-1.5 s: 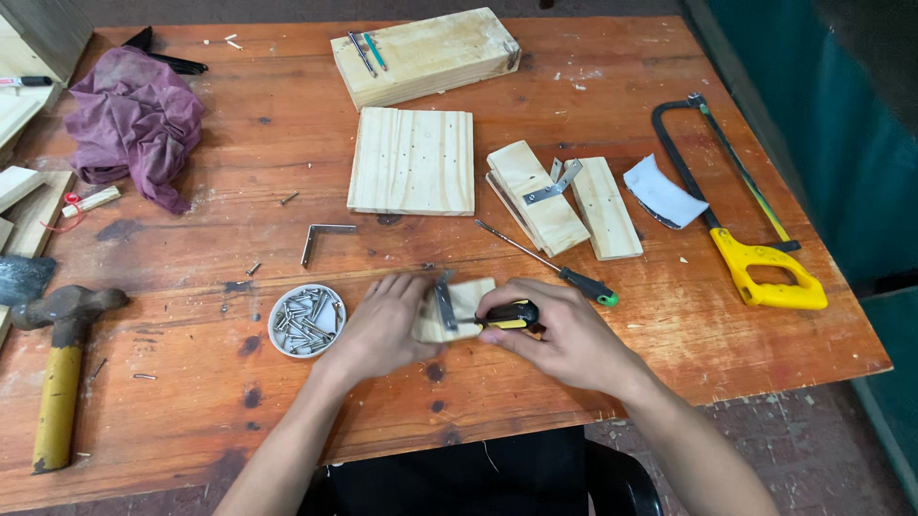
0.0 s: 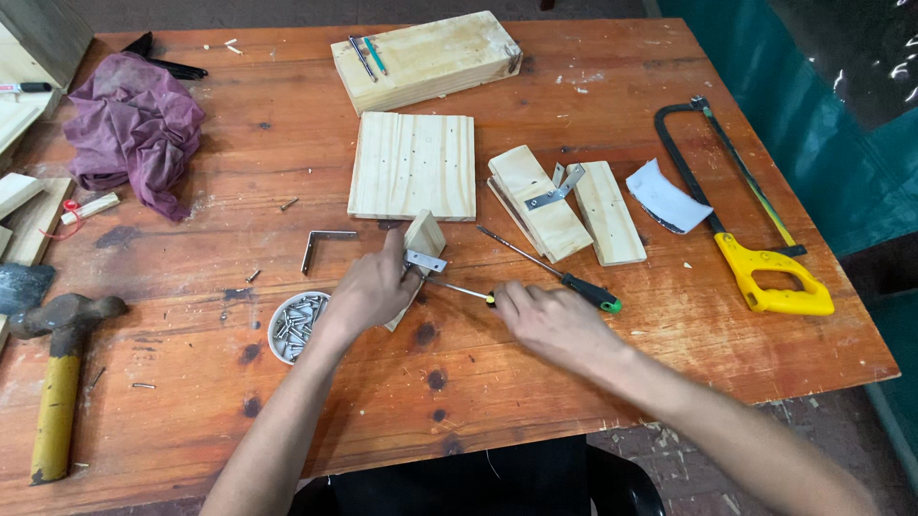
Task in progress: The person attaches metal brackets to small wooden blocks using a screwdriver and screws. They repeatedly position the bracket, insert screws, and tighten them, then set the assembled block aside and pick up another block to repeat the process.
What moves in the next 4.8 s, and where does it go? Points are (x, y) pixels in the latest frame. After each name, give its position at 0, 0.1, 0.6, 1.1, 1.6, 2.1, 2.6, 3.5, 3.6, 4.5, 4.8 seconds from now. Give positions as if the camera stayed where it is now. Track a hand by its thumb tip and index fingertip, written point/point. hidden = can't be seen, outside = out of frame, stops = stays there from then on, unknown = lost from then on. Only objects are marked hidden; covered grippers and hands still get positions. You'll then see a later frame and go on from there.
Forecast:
small wooden block with metal bracket: (413, 268) (416, 268) (411, 268) (412, 270) (414, 270) (413, 270) (412, 269) (442, 300) stops
black and yellow screwdriver: (491, 298) (492, 298) (493, 298) (492, 293) (488, 300) (488, 312) (488, 296) (513, 324) (522, 320) (510, 322) (519, 338)
left hand: (415, 276)/(402, 259) (417, 276)/(404, 260) (411, 271)/(398, 259) (416, 273)/(402, 258) (418, 274)/(405, 258) (418, 273)/(405, 257) (417, 274)/(403, 258) (446, 307)/(433, 289) (446, 307)/(433, 292) (443, 302)/(429, 285) (444, 301)/(431, 284)
right hand: (512, 310)/(507, 299) (501, 311)/(507, 301) (502, 316)/(503, 304) (501, 292)/(505, 314) (514, 315)/(505, 295) (486, 299)/(488, 330) (489, 314)/(509, 317) (541, 339)/(542, 330) (524, 333)/(542, 334) (527, 336)/(533, 335) (516, 322)/(516, 360)

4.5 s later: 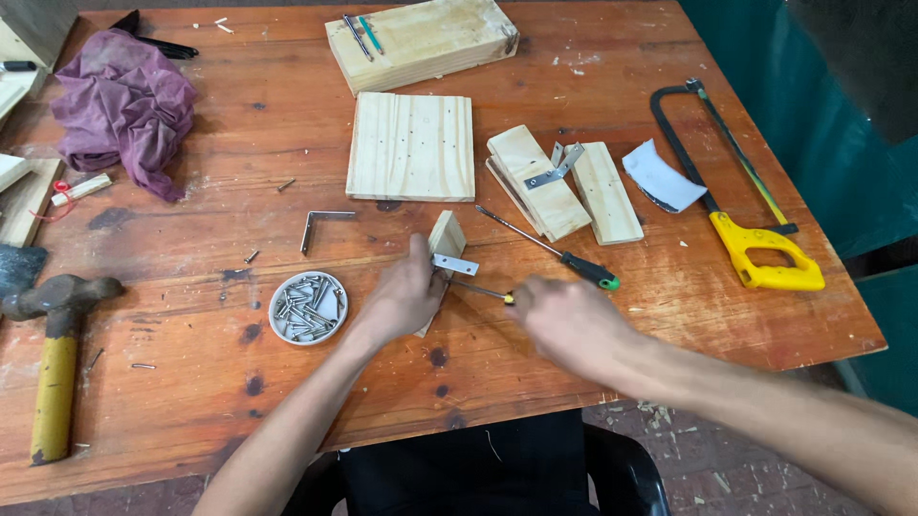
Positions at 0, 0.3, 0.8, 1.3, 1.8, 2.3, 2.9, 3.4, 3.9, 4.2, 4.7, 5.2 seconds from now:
black and yellow screwdriver: (511, 298) (520, 313) (508, 299) (517, 306) (514, 274) (513, 297) (506, 290) (508, 297) (504, 295) (501, 296) (492, 286) (511, 287)
right hand: (528, 312)/(534, 311) (518, 298)/(517, 335) (535, 315)/(530, 313) (514, 295)/(523, 328) (519, 284)/(533, 282) (511, 293)/(514, 324) (505, 297)/(526, 319) (513, 327)/(527, 298) (512, 306)/(526, 300) (526, 312)/(528, 311) (512, 313)/(523, 316) (517, 300)/(527, 314)

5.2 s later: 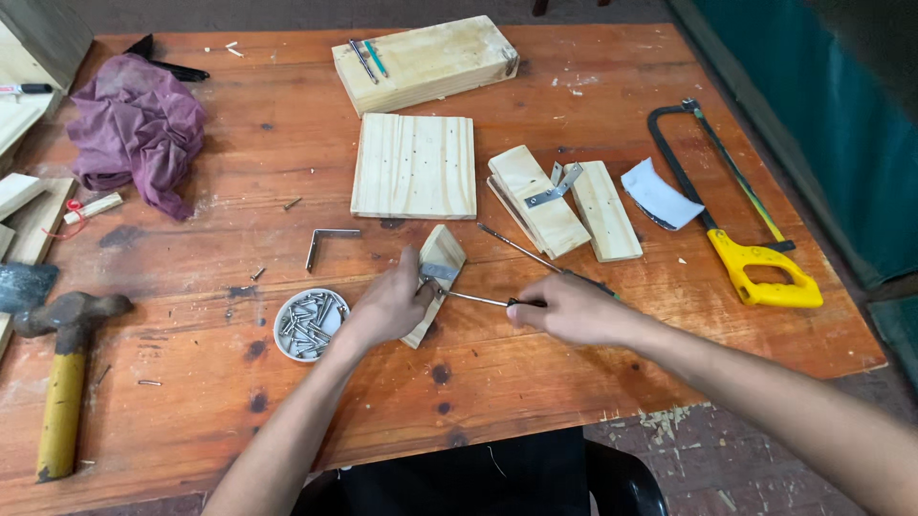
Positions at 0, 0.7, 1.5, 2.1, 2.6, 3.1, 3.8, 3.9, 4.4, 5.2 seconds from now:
black and yellow screwdriver: (512, 304) (506, 288) (501, 300) (505, 311) (491, 280) (510, 300) (502, 288) (509, 294) (524, 297) (513, 265)
left hand: (433, 291)/(418, 276) (433, 291)/(419, 278) (431, 290)/(418, 277) (433, 289)/(418, 275) (434, 289)/(420, 275) (435, 293)/(421, 278) (434, 292)/(419, 278) (435, 296)/(422, 281) (435, 293)/(414, 272) (448, 315)/(433, 262)
right hand: (517, 316)/(527, 331) (511, 296)/(525, 296) (525, 315)/(527, 316) (503, 302)/(508, 338) (492, 284)/(522, 287) (505, 288)/(515, 324) (504, 285)/(528, 308) (504, 284)/(523, 314) (533, 297)/(530, 321) (509, 282)/(519, 261)

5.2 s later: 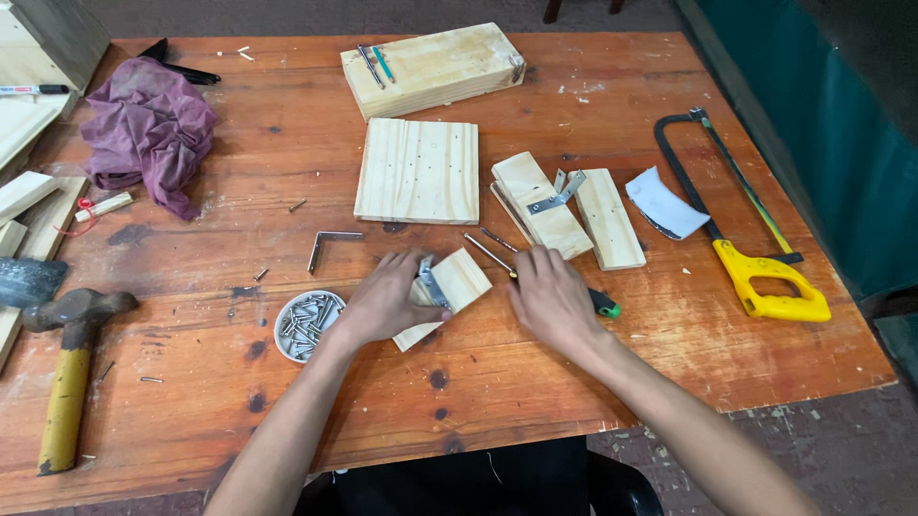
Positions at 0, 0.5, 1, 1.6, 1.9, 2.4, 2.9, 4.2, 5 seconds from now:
left hand: (446, 321)/(433, 267) (449, 319)/(423, 284) (446, 321)/(427, 286) (377, 292)/(375, 277) (297, 308)/(308, 293) (282, 315)/(292, 298) (282, 314)/(291, 298) (422, 296)/(420, 295) (418, 285)/(417, 278)
right hand: (509, 288)/(519, 268) (465, 320)/(446, 285) (465, 324)/(446, 291) (436, 326)/(433, 297) (373, 343)/(368, 321) (319, 310)/(320, 306) (323, 307)/(323, 301) (429, 293)/(428, 291) (438, 285)/(442, 284)

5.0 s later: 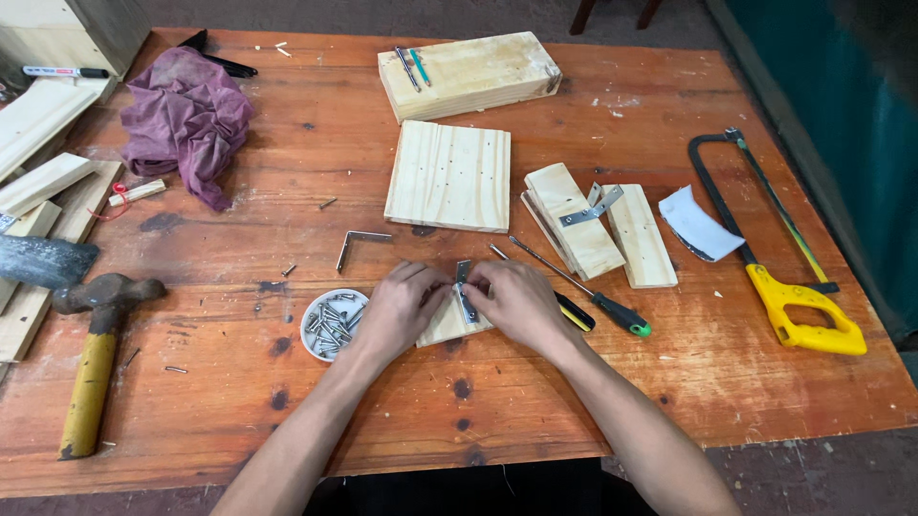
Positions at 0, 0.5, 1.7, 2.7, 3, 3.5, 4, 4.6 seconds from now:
black and yellow screwdriver: (551, 294) (551, 294) (542, 244) (490, 240) (479, 243) (492, 238) (483, 245) (498, 260)
left hand: (447, 291)/(447, 285) (450, 297)/(456, 290) (461, 298)/(463, 291) (460, 301)/(460, 292) (456, 299)/(458, 290) (507, 236)/(486, 209) (490, 221)/(503, 217) (519, 237)/(520, 228)
right hand: (468, 293)/(471, 292) (465, 294)/(466, 289) (544, 248)/(550, 228) (485, 229)/(490, 216) (470, 257)/(470, 251) (454, 254)/(474, 243) (458, 267)/(482, 262) (468, 269)/(484, 251)

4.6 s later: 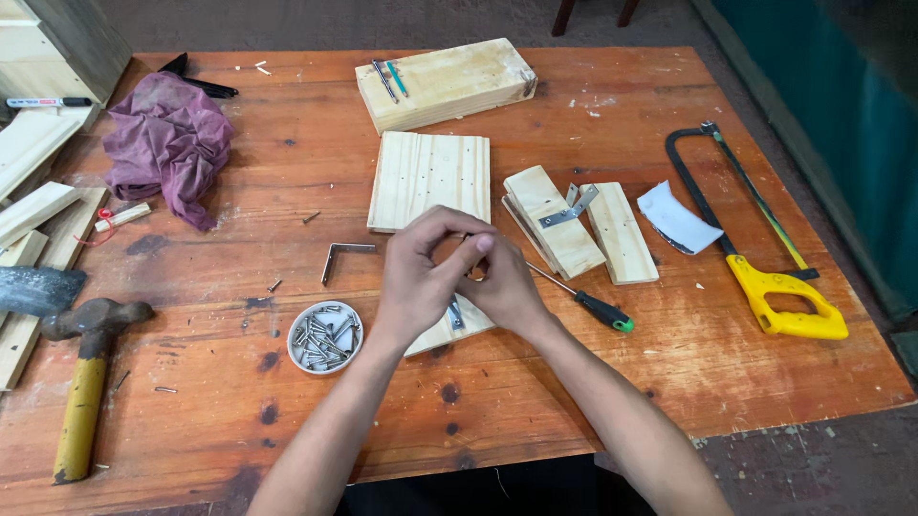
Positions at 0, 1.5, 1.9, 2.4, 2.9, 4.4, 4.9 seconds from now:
black and yellow screwdriver: (475, 264) (488, 250) (466, 254) (461, 246) (466, 255) (480, 289) (507, 293)
left hand: (491, 241)/(491, 232) (506, 259)/(482, 243) (486, 238)/(493, 224) (456, 218)/(471, 191) (470, 212)/(491, 236) (451, 359)/(431, 299) (445, 347)/(430, 293)
right hand: (449, 274)/(464, 256) (434, 276)/(442, 271) (443, 279)/(436, 273) (442, 270)/(469, 264) (460, 277)/(464, 271) (506, 285)/(499, 286) (522, 295)/(544, 312)

